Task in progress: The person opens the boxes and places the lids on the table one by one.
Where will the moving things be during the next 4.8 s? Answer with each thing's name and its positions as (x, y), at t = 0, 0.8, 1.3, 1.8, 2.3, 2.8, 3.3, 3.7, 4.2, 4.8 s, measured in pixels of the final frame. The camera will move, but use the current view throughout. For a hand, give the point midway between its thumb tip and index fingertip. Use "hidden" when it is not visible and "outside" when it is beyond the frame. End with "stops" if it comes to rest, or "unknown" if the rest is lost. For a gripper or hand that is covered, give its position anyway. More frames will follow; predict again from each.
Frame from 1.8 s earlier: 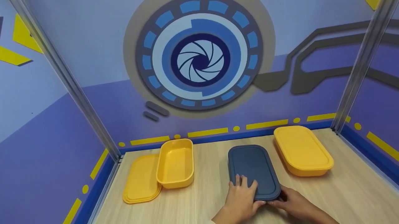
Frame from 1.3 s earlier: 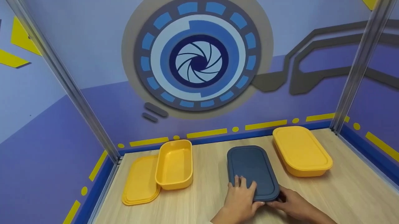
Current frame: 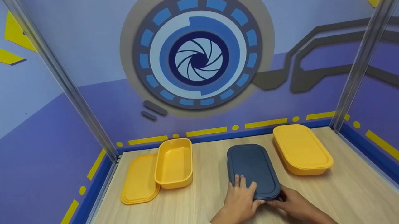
dark blue lid: (252, 170) (253, 171) (253, 170) (252, 168) (252, 168) (251, 165) (246, 161) (241, 157) (235, 155) (233, 158)
left hand: (262, 194) (262, 194) (261, 194) (260, 193) (259, 189) (259, 187) (253, 185) (249, 182) (242, 176) (239, 178)

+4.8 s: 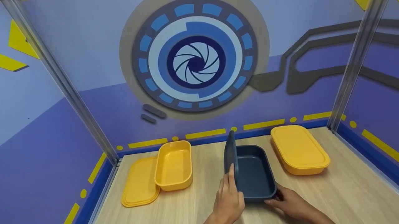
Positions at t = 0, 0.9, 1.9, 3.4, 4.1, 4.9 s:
dark blue lid: (231, 159) (231, 165) (228, 166) (220, 170) (215, 174) (213, 179)
left hand: (238, 178) (240, 176) (234, 170) (214, 173) (205, 182) (204, 191)
right hand: (268, 189) (268, 189) (268, 187) (270, 182) stops

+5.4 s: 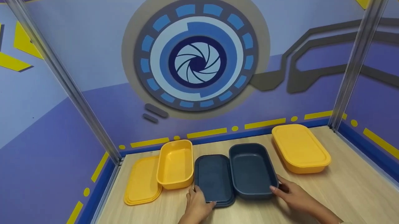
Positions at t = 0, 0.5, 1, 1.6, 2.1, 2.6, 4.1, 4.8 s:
dark blue lid: (214, 180) (214, 180) (214, 180) (214, 180) (214, 180) (214, 180) (212, 162) (211, 159)
dark blue box: (252, 170) (253, 170) (253, 170) (253, 170) (252, 170) (253, 170) (247, 155) (245, 151)
left hand: (207, 196) (209, 196) (206, 194) (207, 205) (216, 213) (218, 210) (218, 186) (217, 180)
right hand: (273, 181) (274, 181) (274, 181) (277, 191) (271, 201) (265, 200) (259, 178) (255, 171)

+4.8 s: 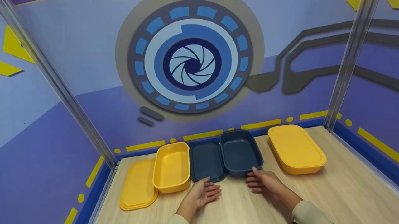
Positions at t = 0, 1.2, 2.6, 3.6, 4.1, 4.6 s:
yellow lid: (297, 146) (297, 146) (296, 146) (298, 154) (300, 166) (299, 175)
yellow box: (296, 154) (296, 154) (295, 154) (296, 161) (297, 173) (295, 182)
left hand: (214, 183) (211, 188) (207, 193) (209, 194) (211, 195) (216, 194)
right hand: (252, 173) (268, 163) (295, 152) (296, 162) (298, 175) (298, 187)

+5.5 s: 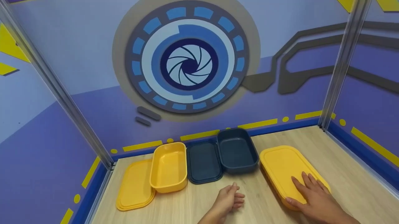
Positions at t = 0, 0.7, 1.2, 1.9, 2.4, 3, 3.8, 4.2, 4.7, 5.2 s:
left hand: (240, 188) (281, 194) (287, 189) (285, 190) (285, 189) (285, 188) (286, 189) (286, 189) (285, 189) (280, 191)

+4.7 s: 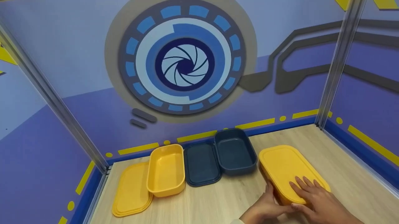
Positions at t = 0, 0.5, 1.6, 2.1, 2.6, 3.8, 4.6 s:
yellow lid: (293, 174) (293, 174) (294, 173) (294, 172) (294, 171) (296, 155) (307, 153)
left hand: (285, 190) (280, 192) (282, 194) (282, 195) (285, 198) stops
right hand: (292, 195) (292, 195) (286, 200) (287, 199) (291, 196) (306, 171) (318, 166)

